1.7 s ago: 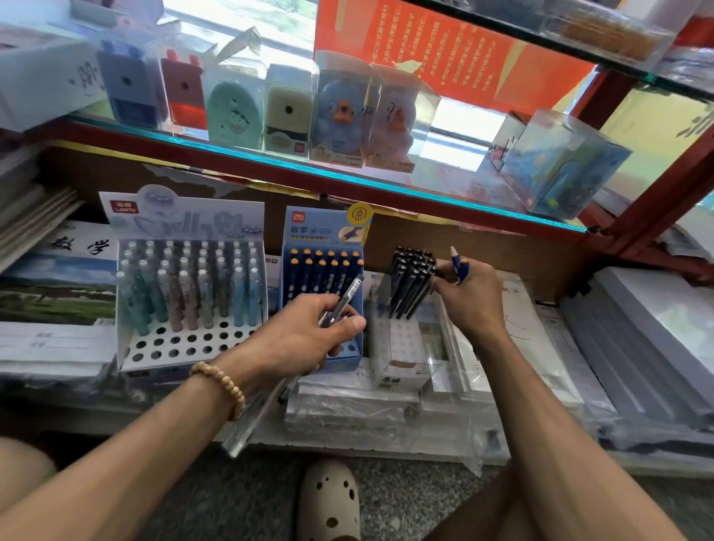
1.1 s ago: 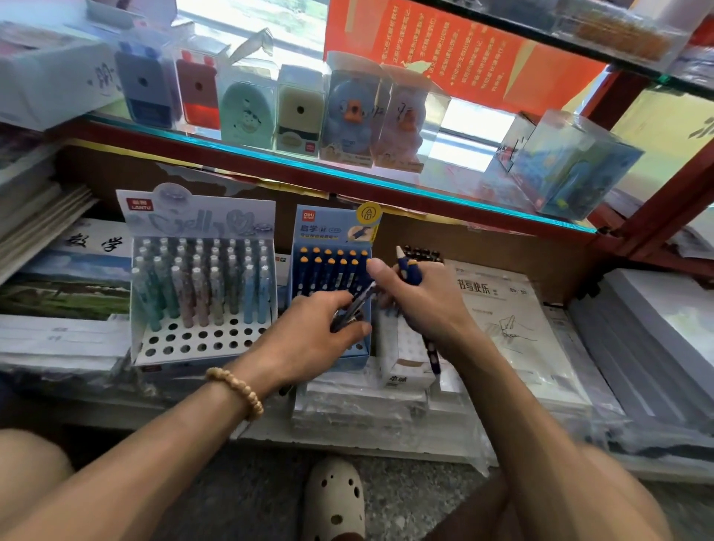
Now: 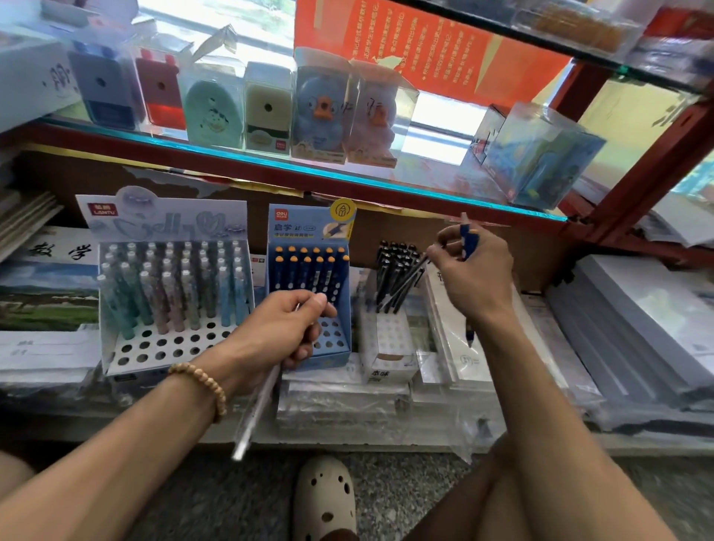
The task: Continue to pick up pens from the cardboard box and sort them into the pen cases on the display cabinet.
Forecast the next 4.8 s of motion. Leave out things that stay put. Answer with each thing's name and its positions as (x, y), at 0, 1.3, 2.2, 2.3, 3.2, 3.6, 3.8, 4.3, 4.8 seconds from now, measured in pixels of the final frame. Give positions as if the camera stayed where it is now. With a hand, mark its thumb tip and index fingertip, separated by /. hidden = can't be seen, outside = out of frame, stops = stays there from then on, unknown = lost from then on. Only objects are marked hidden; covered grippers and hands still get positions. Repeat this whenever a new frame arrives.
black gel pen with clear cap: (404, 283) (386, 291) hidden hidden hidden hidden hidden hidden hidden
black gel pen with clear cap: hidden (303, 298) (356, 295) (367, 293) (408, 293) (400, 295) hidden hidden hidden
teal pastel pen: hidden hidden hidden hidden (307, 326) (304, 315) (301, 306) (247, 275) (267, 295)
pink pastel pen: hidden hidden hidden hidden (288, 367) (288, 355) (289, 346) (242, 287) (261, 309)
blue pencil with white dots: (466, 279) (405, 258) (417, 289) (436, 281) (448, 253) (431, 259) (389, 275) (326, 324) (343, 305)
blue pencil with white dots: (471, 288) (413, 263) (425, 307) (445, 299) (454, 261) (437, 265) (398, 282) (340, 338) (357, 317)
left hand: (322, 294)/(335, 313) (342, 299)/(329, 311) (358, 306)/(349, 322) (341, 290)/(337, 314) (265, 263)/(285, 259) (254, 257)/(277, 251) (250, 247)/(273, 240) (206, 222)/(222, 214) (238, 307)/(237, 322)
right hand: (429, 243)/(434, 239) (383, 254)/(391, 280) (371, 270)/(373, 272) (395, 258)/(396, 260) (425, 264)/(426, 261) (405, 266)/(415, 266) (355, 263)/(359, 293) (272, 310)/(275, 325) (289, 296)/(280, 301)

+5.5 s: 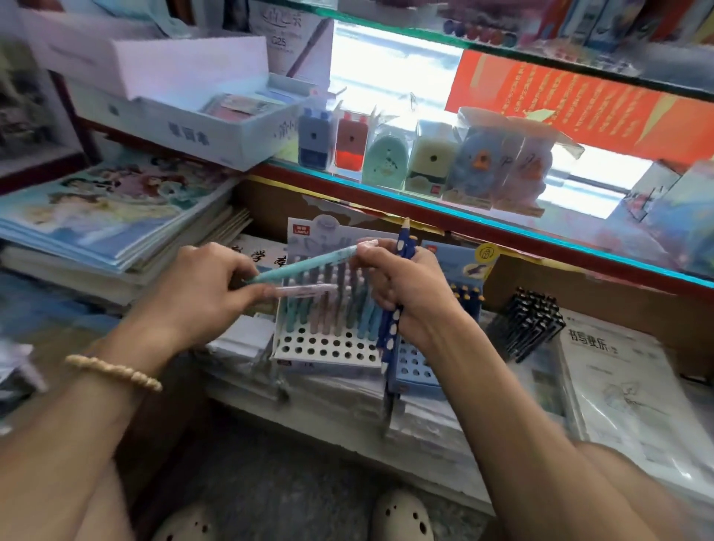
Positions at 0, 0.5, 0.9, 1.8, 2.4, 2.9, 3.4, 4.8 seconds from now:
teal pastel pen: (307, 264) (314, 284) (295, 295) (286, 309) hidden hidden hidden hidden
pink pastel pen: (299, 291) (230, 263) (221, 271) (222, 279) (272, 248) (327, 267) (332, 245) (363, 265)
blue pencil with white dots: (394, 288) (368, 241) (320, 253) (304, 274) (329, 285) (366, 270) (363, 310) (408, 313)
blue pencil with white dots: (398, 303) (375, 246) (330, 256) (312, 276) (328, 306) (400, 321) (418, 319) (431, 292)
left hand: (280, 282)/(270, 288) (197, 261)/(198, 270) (194, 268)/(194, 268) (188, 276)/(190, 277) (289, 274)/(290, 297) (349, 308)/(343, 320) (360, 282)/(350, 299) (339, 278)/(349, 300)
right hand: (363, 247)/(356, 254) (337, 256)/(337, 259) (306, 267)/(305, 272) (290, 284)/(295, 284) (346, 227)/(299, 246) (366, 259)/(349, 276) (365, 325)/(380, 340) (405, 300)/(408, 295)

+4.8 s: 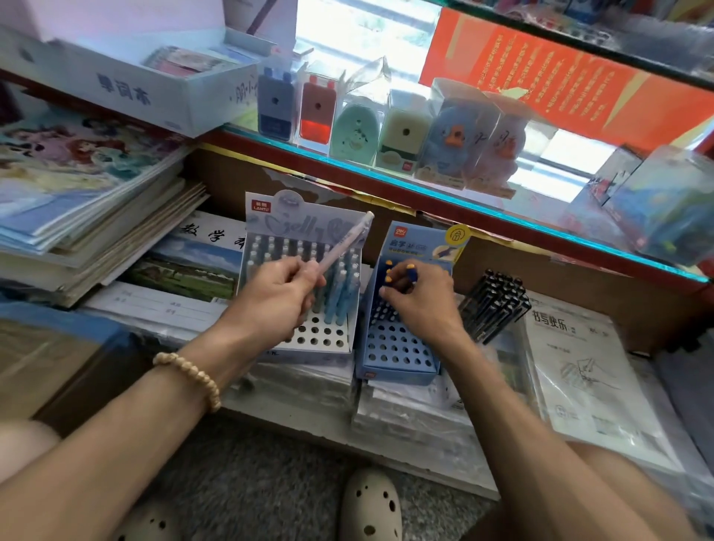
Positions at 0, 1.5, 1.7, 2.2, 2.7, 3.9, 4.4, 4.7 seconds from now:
pink pastel pen: (340, 248) (353, 274) (350, 265) (348, 263) (346, 267) (355, 275) (352, 297) (325, 304)
blue pencil with white dots: (411, 277) (419, 273) (430, 283) (403, 295) (393, 300) (387, 306) hidden hidden
left hand: (313, 261)/(324, 285) (357, 296)/(359, 316) (329, 277)/(344, 308) (322, 281)/(338, 305) (319, 291)/(340, 302) (335, 305)/(344, 304) (333, 325)/(344, 321) (304, 339)/(320, 336)
right hand: (383, 285)/(387, 280) (448, 253)/(444, 253) (444, 258)/(446, 260) (415, 274)/(415, 282) (398, 276)/(398, 283) (395, 291)/(402, 299) (359, 272)/(362, 268) (332, 293)/(332, 288)

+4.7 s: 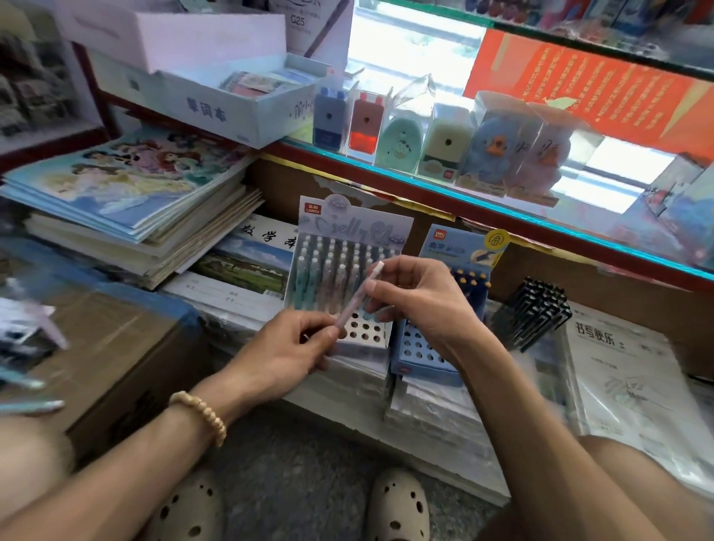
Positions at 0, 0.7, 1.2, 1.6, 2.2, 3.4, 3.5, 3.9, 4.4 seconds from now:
pink pastel pen: (359, 297) (324, 283) (318, 286) (315, 299) (312, 300) hidden hidden hidden hidden
left hand: (339, 327)/(353, 326) (298, 348)/(286, 345) (307, 348)/(295, 340) (309, 348)/(298, 344) (297, 353)/(294, 345) outside outside outside outside
right hand: (366, 287)/(366, 282) (332, 263)/(335, 256) (324, 265)/(328, 258) (321, 286)/(320, 290) (313, 263)/(319, 261) outside outside outside outside

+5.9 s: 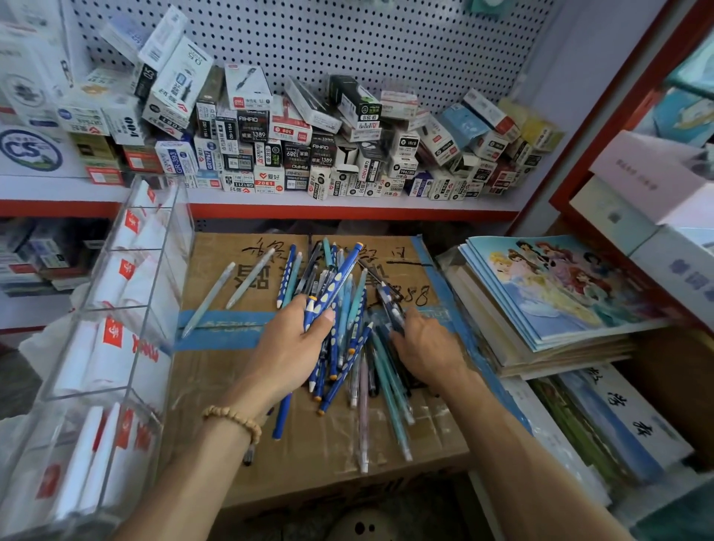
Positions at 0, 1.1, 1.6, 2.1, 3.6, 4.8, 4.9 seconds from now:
bunch of blue dotted pencils and pens: (310, 321) (434, 319) outside outside outside outside outside
bunch of black and pink pens: (393, 312) (568, 330) outside outside hidden outside outside
black gel pen with clear cap: hidden (587, 270) outside outside outside hidden hidden
blue pencil with white dots: (335, 284) (466, 271) outside outside outside outside outside
left hand: (331, 304)/(304, 284) (463, 296)/(459, 321) outside outside outside outside outside
right hand: (393, 326)/(405, 324) (552, 291)/(537, 306) outside outside unknown

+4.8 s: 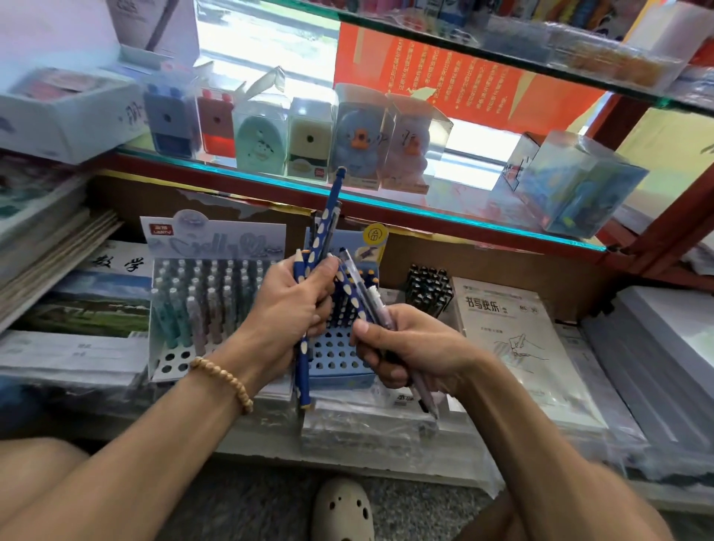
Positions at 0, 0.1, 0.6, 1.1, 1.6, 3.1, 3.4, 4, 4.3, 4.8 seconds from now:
bunch of blue dotted pencils and pens: (305, 301) (294, 301) (267, 321) (251, 336) (251, 332) (269, 353) stops
bunch of black and pink pens: (385, 329) (391, 315) (427, 288) (400, 277) (376, 278) (423, 273) (404, 275) (389, 270) (381, 270) (355, 281)
blue pencil with white dots: (355, 299) (345, 290) (341, 283) (355, 298) (340, 310) hidden hidden hidden hidden hidden
blue pencil with white dots: (325, 226) (305, 220) (286, 254) (273, 266) (273, 260) (363, 298) (357, 307) (351, 304) (348, 307) (337, 317)
left hand: (335, 257)/(329, 278) (322, 250)/(318, 272) (298, 282)/(296, 296) (280, 292)/(279, 308) (280, 286)/(279, 304) (297, 313)/(301, 331) (302, 312)/(305, 323) (300, 309)/(296, 327) stops
right hand: (352, 324)/(356, 342) (362, 304)/(350, 324) (386, 271)/(388, 273) (369, 279)/(368, 284) (351, 289)/(362, 303) (394, 264)/(393, 264) (379, 276)/(377, 286) (373, 275)/(374, 288) (369, 279)/(372, 293) (345, 289)/(356, 299)

